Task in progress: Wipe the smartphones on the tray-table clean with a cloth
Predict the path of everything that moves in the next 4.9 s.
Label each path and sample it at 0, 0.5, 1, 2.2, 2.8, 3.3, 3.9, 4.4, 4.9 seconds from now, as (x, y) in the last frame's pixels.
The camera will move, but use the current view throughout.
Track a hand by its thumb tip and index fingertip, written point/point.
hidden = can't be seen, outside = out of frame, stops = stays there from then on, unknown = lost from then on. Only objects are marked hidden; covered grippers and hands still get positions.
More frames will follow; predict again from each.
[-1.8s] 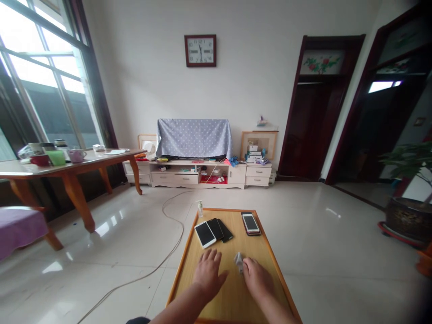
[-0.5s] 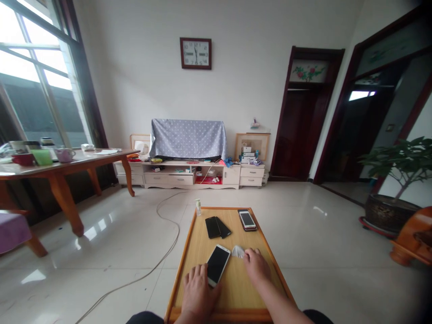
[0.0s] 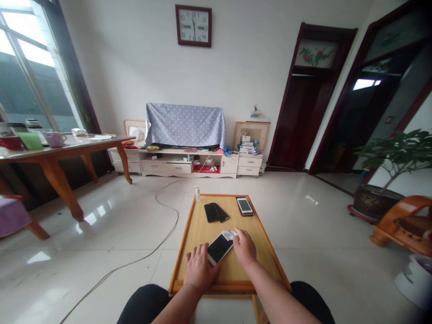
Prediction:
white smartphone: (219, 248) (223, 242) (223, 242) (217, 247) (212, 246) (216, 241) (213, 245) (217, 243) (221, 240)
small grey cloth: (229, 235) (217, 243) (214, 249) (227, 227) (217, 232) (207, 243) (219, 232) (221, 231) (223, 230)
left hand: (217, 264)/(210, 245) (212, 259)/(209, 245) (212, 258)/(208, 245) (213, 265)/(204, 245) (206, 260)/(202, 244) (204, 258)/(201, 244) (210, 262)/(202, 244) (215, 258)/(206, 243) (212, 256)/(208, 244)
right hand: (237, 236)/(234, 229) (215, 255)/(210, 252) (217, 254)/(212, 245) (230, 226)/(226, 224) (211, 247)/(207, 239) (207, 252)/(202, 244) (214, 247)/(210, 238) (221, 249)/(219, 240) (215, 247)/(212, 239)

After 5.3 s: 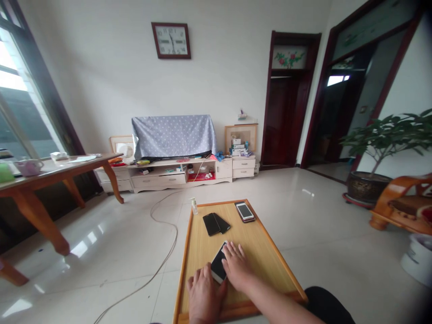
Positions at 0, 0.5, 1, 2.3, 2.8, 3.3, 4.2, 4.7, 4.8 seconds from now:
white smartphone: (221, 263) (224, 264) (227, 257) (214, 270) (216, 270) (218, 270) (214, 273) stops
small grey cloth: (228, 245) (223, 257) (216, 274) (219, 254) (219, 256) (219, 259) (218, 265) (227, 257) (214, 275)
left hand: (221, 281)/(211, 266) (221, 284)/(215, 272) (215, 283)/(218, 277) (204, 277)/(204, 270) unknown
right hand: (226, 259)/(224, 246) (230, 285)/(222, 279) (222, 272)/(214, 270) (218, 265)/(215, 254) (217, 268)/(216, 257) unknown

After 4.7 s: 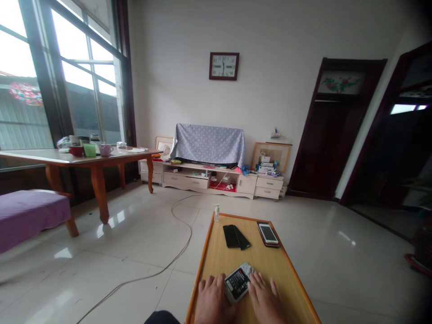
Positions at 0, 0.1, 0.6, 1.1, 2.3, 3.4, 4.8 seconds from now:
white smartphone: (239, 282) (240, 283) (237, 283) (241, 281) (243, 279) (245, 281) (246, 259)
small grey cloth: (250, 272) (236, 284) (241, 264) (250, 279) (255, 269) (248, 288) (266, 294)
left hand: (232, 306)/(227, 281) (233, 304)/(227, 282) (233, 303)/(230, 283) (236, 300)/(232, 284) (240, 297)/(234, 273) (244, 296)/(237, 276) unknown
right hand: (245, 291)/(242, 279) (238, 298)/(235, 286) (240, 272)/(239, 264) (250, 293)/(247, 279) (256, 281)/(252, 271) (258, 300)/(258, 284) (268, 275)/(258, 285)

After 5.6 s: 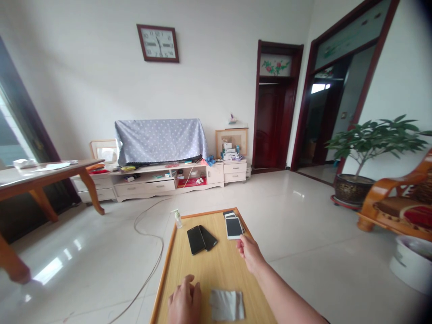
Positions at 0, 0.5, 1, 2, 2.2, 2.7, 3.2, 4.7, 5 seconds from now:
black smartphone: (196, 240) (196, 240) (196, 240) (196, 240) (196, 241) (193, 268) (197, 274) (206, 293) (202, 297)
small grey cloth: (227, 304) (227, 304) (227, 304) (227, 304) (227, 304) (227, 304) (220, 308) (189, 320) (205, 286)
left hand: (196, 285)/(195, 281) (199, 281)/(197, 276) (201, 280)/(198, 275) (197, 281)/(196, 276) (192, 280)/(191, 275) (186, 285)/(180, 274) (187, 312)/(186, 287) outside/(180, 313) outside/(181, 314)
right hand: (240, 236)/(239, 243) (240, 227)/(240, 234) (241, 224)/(241, 229) (206, 248)/(205, 243) (193, 264)/(190, 254) (195, 296)/(188, 284) (225, 305)/(220, 308) outside/(189, 310) (200, 307)/(199, 290)

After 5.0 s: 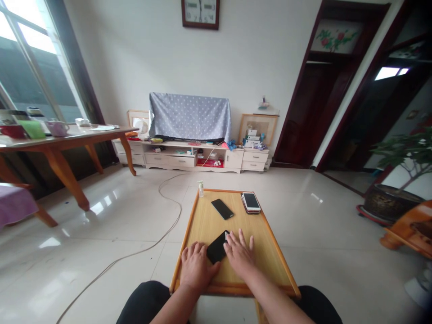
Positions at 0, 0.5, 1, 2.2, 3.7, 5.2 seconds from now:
small grey cloth: (227, 237) (212, 250) (207, 251) (219, 251) (232, 243) (229, 234)
right hand: (226, 246)/(224, 238) (216, 245)/(211, 238) (211, 254)/(205, 244) (223, 256)/(221, 245) (234, 243)/(230, 242) (231, 235)/(227, 231)

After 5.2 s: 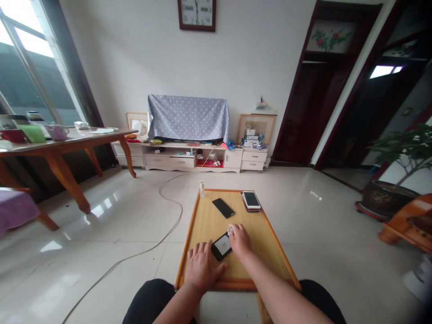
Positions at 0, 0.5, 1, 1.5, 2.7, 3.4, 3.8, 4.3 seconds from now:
small grey cloth: (230, 231) (221, 242) (221, 237) (233, 232) (227, 236) (230, 249) (229, 247) (233, 248)
left hand: (223, 262)/(213, 242) (219, 259)/(215, 242) (221, 259)/(216, 247) (221, 259)/(215, 246) (221, 260)/(215, 248) (218, 262)/(213, 252) (216, 262)/(213, 243) (228, 264)/(219, 248)
right hand: (232, 232)/(228, 228) (223, 249)/(217, 240) (225, 239)/(220, 237) (233, 233)/(232, 238) (228, 237)/(227, 241) (235, 248)/(234, 251) (231, 252)/(224, 243) (236, 246)/(236, 251)

